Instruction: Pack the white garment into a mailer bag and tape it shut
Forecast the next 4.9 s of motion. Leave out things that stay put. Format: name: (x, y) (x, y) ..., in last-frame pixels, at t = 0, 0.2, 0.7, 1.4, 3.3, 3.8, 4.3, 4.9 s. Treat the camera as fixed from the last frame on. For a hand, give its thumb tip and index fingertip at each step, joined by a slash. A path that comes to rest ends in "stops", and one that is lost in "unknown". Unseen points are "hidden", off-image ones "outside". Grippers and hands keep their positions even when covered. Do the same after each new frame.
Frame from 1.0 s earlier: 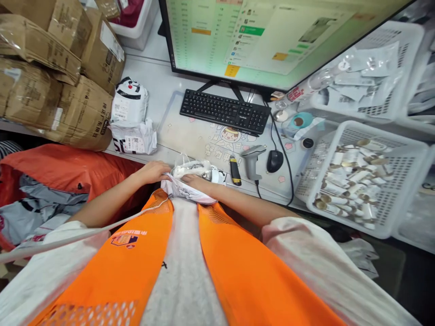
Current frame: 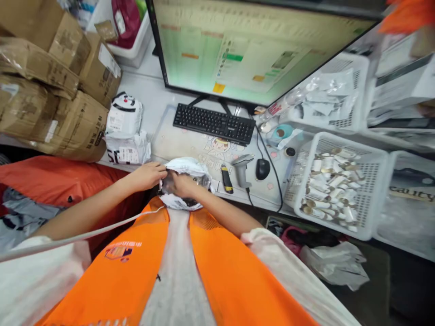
white garment in clear wrap: (178, 184) (179, 185) (178, 178) (179, 174) hidden hidden hidden (168, 160)
white plastic mailer bag: (185, 181) (179, 186) (179, 181) (178, 179) (168, 178) (178, 172) (180, 180) (175, 172)
left hand: (160, 181)/(160, 182) (153, 181)/(157, 178) (155, 176)/(151, 176) (179, 181)/(172, 183) unknown
right hand: (169, 188)/(167, 175) (199, 178)/(198, 167) (215, 176)/(207, 176) (200, 195)/(201, 192) (200, 163)/(199, 147) (209, 149)/(208, 147) unknown

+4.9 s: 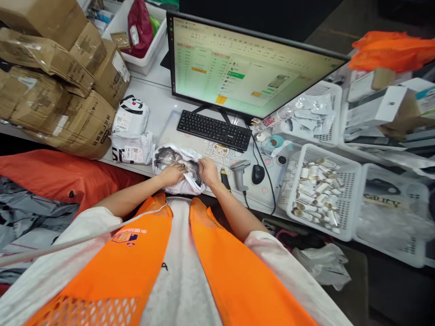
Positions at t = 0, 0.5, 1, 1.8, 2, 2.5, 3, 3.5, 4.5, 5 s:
white plastic mailer bag: (179, 172) (187, 167) (187, 172) (186, 162) stops
left hand: (185, 177)/(187, 174) (180, 160)/(176, 151) (164, 170)/(169, 170) (173, 176)/(179, 174) (173, 178)/(178, 175) (173, 177)/(178, 177) (172, 180)/(177, 177) (186, 166)/(194, 159) (192, 178)/(200, 170) (177, 166)/(181, 158)
right hand: (198, 164)/(194, 164) (208, 172)/(208, 167) (221, 180)/(218, 178) (175, 179)/(174, 176) (186, 185)/(180, 178) (211, 163)/(213, 152) (218, 170)/(219, 158) (187, 180)/(186, 172) (213, 169)/(212, 175) (199, 165)/(196, 156)

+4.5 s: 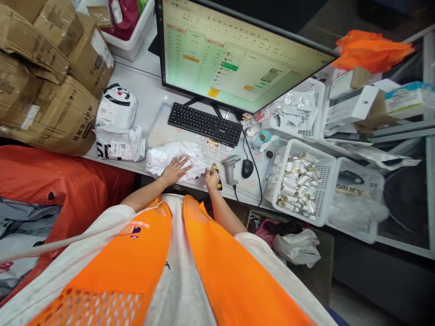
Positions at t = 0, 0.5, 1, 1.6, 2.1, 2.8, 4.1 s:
left hand: (185, 175)/(193, 167) (169, 163)/(173, 155) (167, 173)/(166, 157) (163, 169)/(167, 167) (163, 177)/(169, 176) (158, 180)/(165, 175) (166, 176)/(168, 154)
right hand: (206, 165)/(204, 172) (192, 162)/(189, 153) (187, 167)/(188, 151) (183, 174)/(178, 167) (168, 180)/(171, 176) (182, 171)/(182, 150) (189, 178)/(194, 155)

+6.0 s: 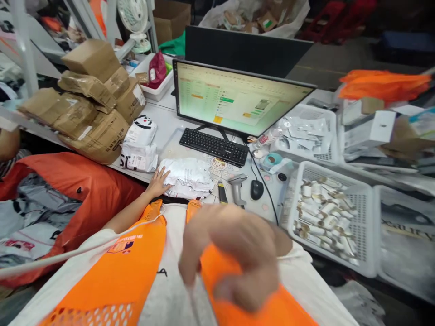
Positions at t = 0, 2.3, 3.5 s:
left hand: (171, 186)/(170, 172) (180, 175)/(183, 165) (179, 175)/(182, 167)

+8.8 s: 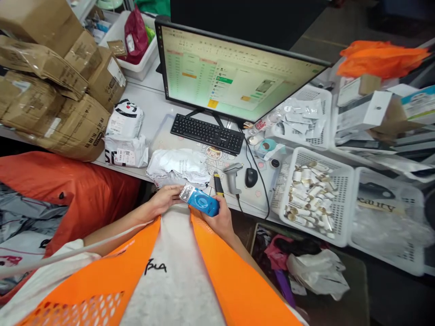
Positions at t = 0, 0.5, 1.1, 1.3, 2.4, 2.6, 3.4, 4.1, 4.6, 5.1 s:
blue tape dispenser: (200, 200) (196, 203) (218, 206) (212, 197) (141, 110) (149, 108) (154, 111) stops
strip of clear tape: hidden hidden (173, 176) (176, 174) (47, 92) (44, 99) (127, 156) (170, 172) (174, 174) (184, 175)
left hand: (186, 189)/(187, 189) (186, 190)/(186, 191) (152, 152)/(149, 156) (157, 150)/(154, 153) (22, 75)/(40, 91) (16, 83)/(39, 96) (101, 134)/(107, 136) (157, 162)/(156, 162) (159, 169)/(153, 160) (184, 172)/(189, 168)
right hand: (201, 208)/(210, 199) (196, 217)/(201, 196) (219, 216)/(221, 197) (215, 209)/(219, 190) (134, 117)/(141, 107) (143, 114)/(151, 106) (159, 169)/(156, 173) (184, 181)/(187, 181) (186, 182)/(191, 182) (193, 182)/(197, 180)

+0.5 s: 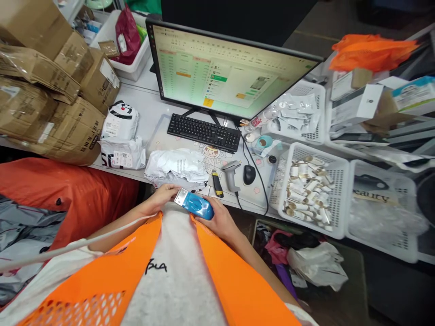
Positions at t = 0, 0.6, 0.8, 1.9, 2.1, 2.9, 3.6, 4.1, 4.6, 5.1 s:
blue tape dispenser: (195, 204) (217, 206) (211, 197) (136, 112) (144, 110) (149, 113) stops
strip of clear tape: hidden (171, 177) (174, 175) (36, 98) (33, 106) (123, 160) (168, 174) (172, 176) (182, 176) (186, 180)
left hand: (184, 191)/(184, 192) (148, 155)/(145, 158) (152, 153)/(150, 156) (8, 83)/(29, 97) (3, 90)/(28, 102) (95, 138)/(101, 140) (154, 164)/(153, 164) (157, 171)/(150, 162) (182, 173)/(187, 169) (189, 180)/(188, 180)
right hand: (196, 218)/(200, 196) (218, 216)/(219, 196) (214, 209)/(217, 190) (129, 120)/(136, 109) (139, 116)/(146, 107) (156, 172)/(154, 175) (182, 182)/(185, 182) (184, 183)/(189, 183) (191, 183)/(195, 181) (192, 189)/(193, 192)

